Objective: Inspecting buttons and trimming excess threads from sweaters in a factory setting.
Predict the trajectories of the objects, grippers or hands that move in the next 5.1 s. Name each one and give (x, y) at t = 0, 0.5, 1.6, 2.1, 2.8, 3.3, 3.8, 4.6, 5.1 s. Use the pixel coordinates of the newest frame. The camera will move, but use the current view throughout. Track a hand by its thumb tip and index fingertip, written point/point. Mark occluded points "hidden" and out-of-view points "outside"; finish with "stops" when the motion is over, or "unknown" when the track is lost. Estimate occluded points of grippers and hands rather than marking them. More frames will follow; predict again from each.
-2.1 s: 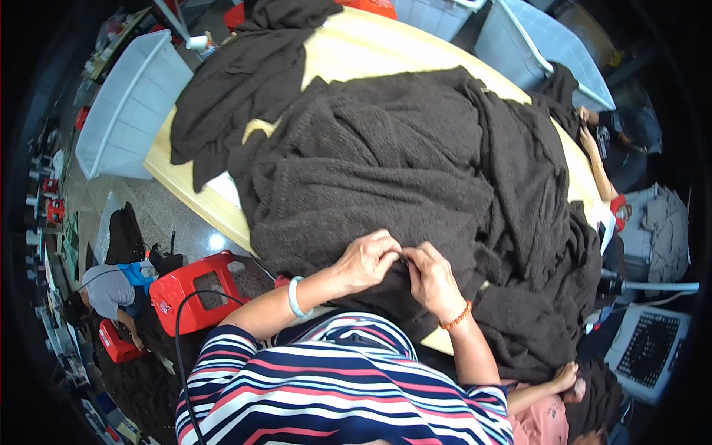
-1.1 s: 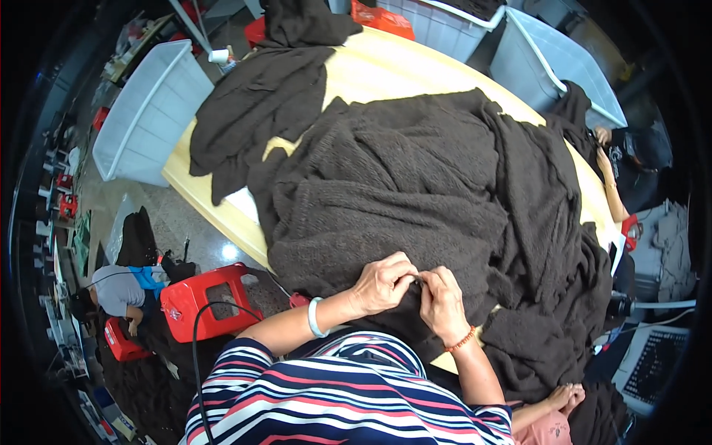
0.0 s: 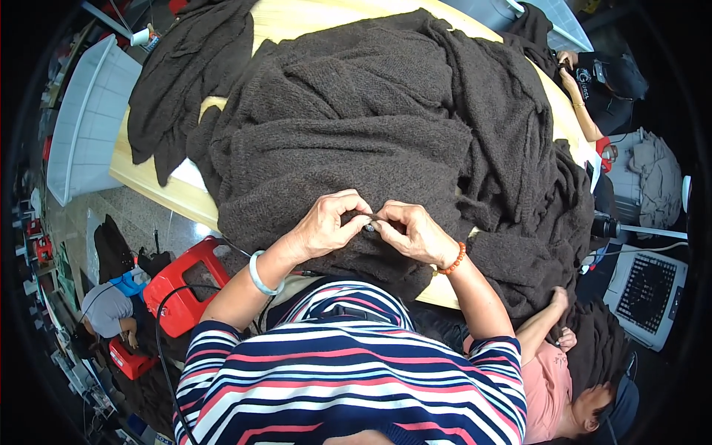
dark brown buttoned sweater: (339, 165) (324, 191) (319, 185) (369, 222) outside outside outside (300, 5) outside
left hand: (363, 219)/(365, 215) (257, 221)/(232, 200) (341, 263)/(342, 257) (410, 244)/(334, 147) unknown
right hand: (377, 228)/(380, 226) (398, 213)/(404, 189) (335, 273)/(320, 198) (357, 308)/(340, 243) unknown

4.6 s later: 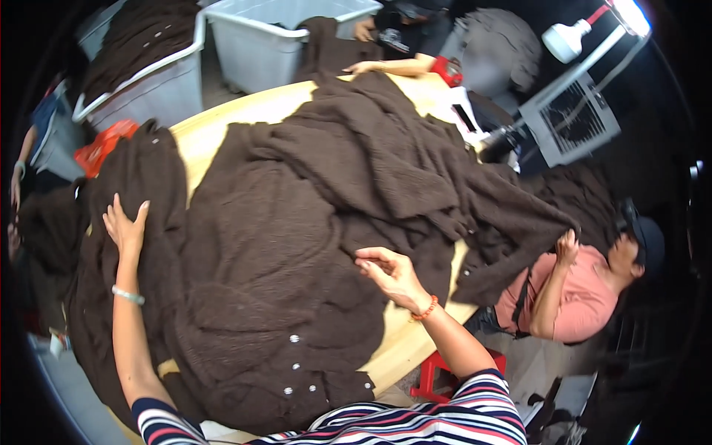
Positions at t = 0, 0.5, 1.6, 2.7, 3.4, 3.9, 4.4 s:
dark brown buttoned sweater: (145, 217) (138, 186) stops
dark brown buttoned sweater: (378, 156) (378, 156) (396, 189) (295, 323) stops
red thread trimmer with metal blade: (337, 432) (337, 432) (337, 432) (337, 432) (317, 427) (353, 423) (409, 423)
left hand: (145, 205)/(116, 193) (345, 197)/(312, 209) (381, 152)/(375, 159) (172, 388)/(158, 385) outside outside (357, 415)/(360, 401)
right hand: (364, 263)/(358, 254) (439, 185)/(438, 175) (431, 154)/(405, 154) (403, 393)/(404, 389) (316, 421)/(307, 416) (351, 421)/(344, 417) (403, 422)/(389, 415)

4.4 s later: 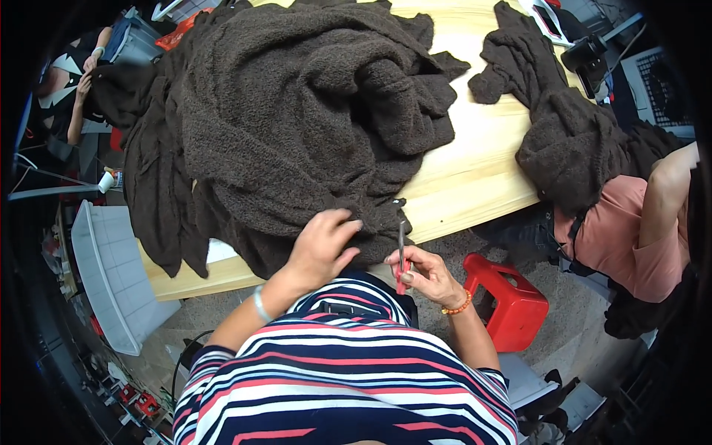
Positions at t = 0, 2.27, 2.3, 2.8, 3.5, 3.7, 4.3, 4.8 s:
red thread trimmer with metal blade: (402, 267) (417, 234) (417, 237) (421, 239) (443, 255) (437, 256) (418, 200) (433, 191)
left hand: (354, 250)/(358, 223) (357, 175)/(362, 174) (358, 176)/(362, 175) (357, 200)/(368, 195) (389, 215)/(391, 208) (385, 200)/(385, 198) (399, 200)/(402, 205) (375, 211)/(371, 208)
right hand: (400, 275)/(389, 262) (414, 243)/(421, 233) (413, 247)/(420, 237) (416, 249)/(425, 244) (437, 266)/(446, 261) (431, 268)/(440, 264) (404, 213)/(409, 204) (423, 202)/(427, 196)

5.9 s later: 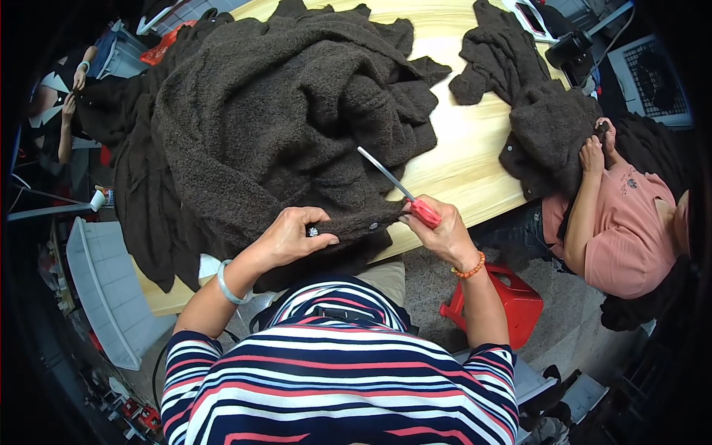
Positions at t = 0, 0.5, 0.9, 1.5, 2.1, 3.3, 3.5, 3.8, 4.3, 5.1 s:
red thread trimmer with metal blade: (419, 209) (412, 225) (401, 267) (369, 243) (391, 214) (400, 266) (397, 265) (389, 268) (401, 262) (386, 242)
left hand: (333, 241)/(328, 226) (323, 231)/(323, 223) (321, 229)/(327, 222) (349, 243)/(348, 233) (309, 244)/(312, 237) (311, 231)/(312, 230) (308, 231)/(315, 223) (308, 228)/(316, 222) (308, 212)/(317, 219) (315, 216)/(329, 223)
right hand: (404, 219)/(408, 212) (406, 231)/(413, 226) (398, 272)/(410, 268) (368, 251)/(359, 226) (383, 222)/(387, 214) (398, 274)/(407, 265) (396, 272)/(406, 264) (391, 273)/(401, 265) (402, 264)/(412, 260) (377, 252)/(377, 214)

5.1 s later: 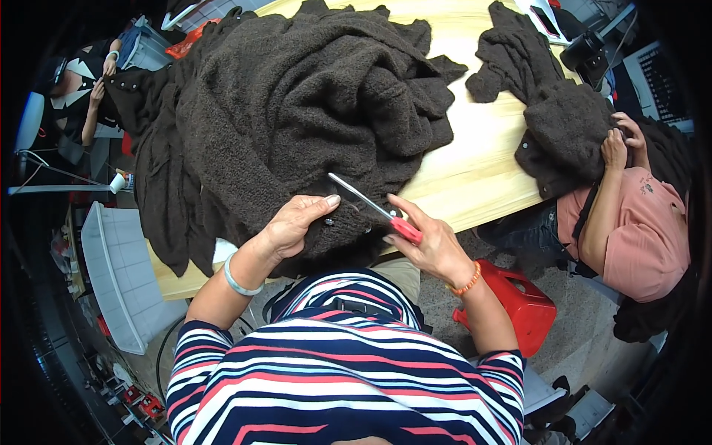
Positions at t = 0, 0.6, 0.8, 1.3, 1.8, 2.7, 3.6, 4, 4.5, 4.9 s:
dark brown buttoned sweater: (314, 128) (317, 126) (314, 123) (319, 122) (317, 125) (340, 115) (321, 163) (288, 132) (311, 129) (309, 136)
red thread trimmer with metal blade: (402, 227) (402, 209) (405, 236) (405, 249) (406, 255) (424, 224) (471, 128) outside (403, 133) (435, 130)
left hand: (334, 197)/(347, 206) (333, 217)/(338, 217) (326, 195)/(333, 198) (327, 186)/(335, 189) (325, 186)/(341, 195) (374, 183)/(365, 137) (129, 352)/(156, 363) (152, 157)/(162, 147) (299, 139)/(310, 113) (287, 152)/(292, 144)
right hand: (392, 237)/(394, 199) (396, 215)/(401, 209) (405, 239)/(412, 233) (411, 254)/(416, 248) (412, 258)/(417, 251) (418, 228)/(429, 237) (466, 168)/(460, 130) (403, 9)/(428, 7) (394, 165)/(406, 136) (429, 155)/(444, 144)

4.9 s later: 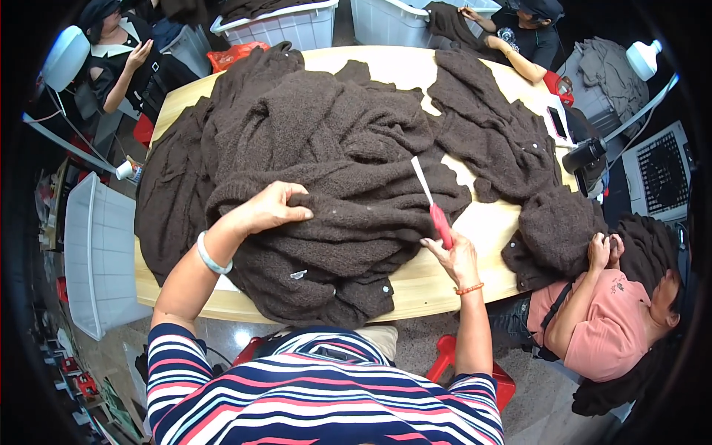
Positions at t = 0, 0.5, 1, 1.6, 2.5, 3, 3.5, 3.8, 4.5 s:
dark brown buttoned sweater: (334, 206) (336, 207) (337, 210) (342, 207) (353, 203) (352, 200) (357, 202) (354, 200) (348, 208)
red thread trimmer with metal blade: (438, 220) (425, 275) (388, 297) (388, 298) (405, 295) (430, 294) (420, 296) (426, 298) (391, 313)
left hand: (311, 216)/(316, 208) (315, 212)/(327, 208) (326, 219)/(333, 214) (336, 227)/(334, 222) (359, 226)/(355, 225) (387, 226)/(388, 219) (378, 222)/(381, 219) (372, 228)/(369, 218) (339, 241)/(339, 243)
right hand: (428, 242)/(442, 235) (429, 288)/(427, 269) (395, 307)/(399, 300) (394, 310)/(401, 305) (411, 307)/(417, 304) (433, 304)/(438, 297) (424, 309)/(430, 308) (429, 310)/(433, 300) (399, 328)/(399, 317)

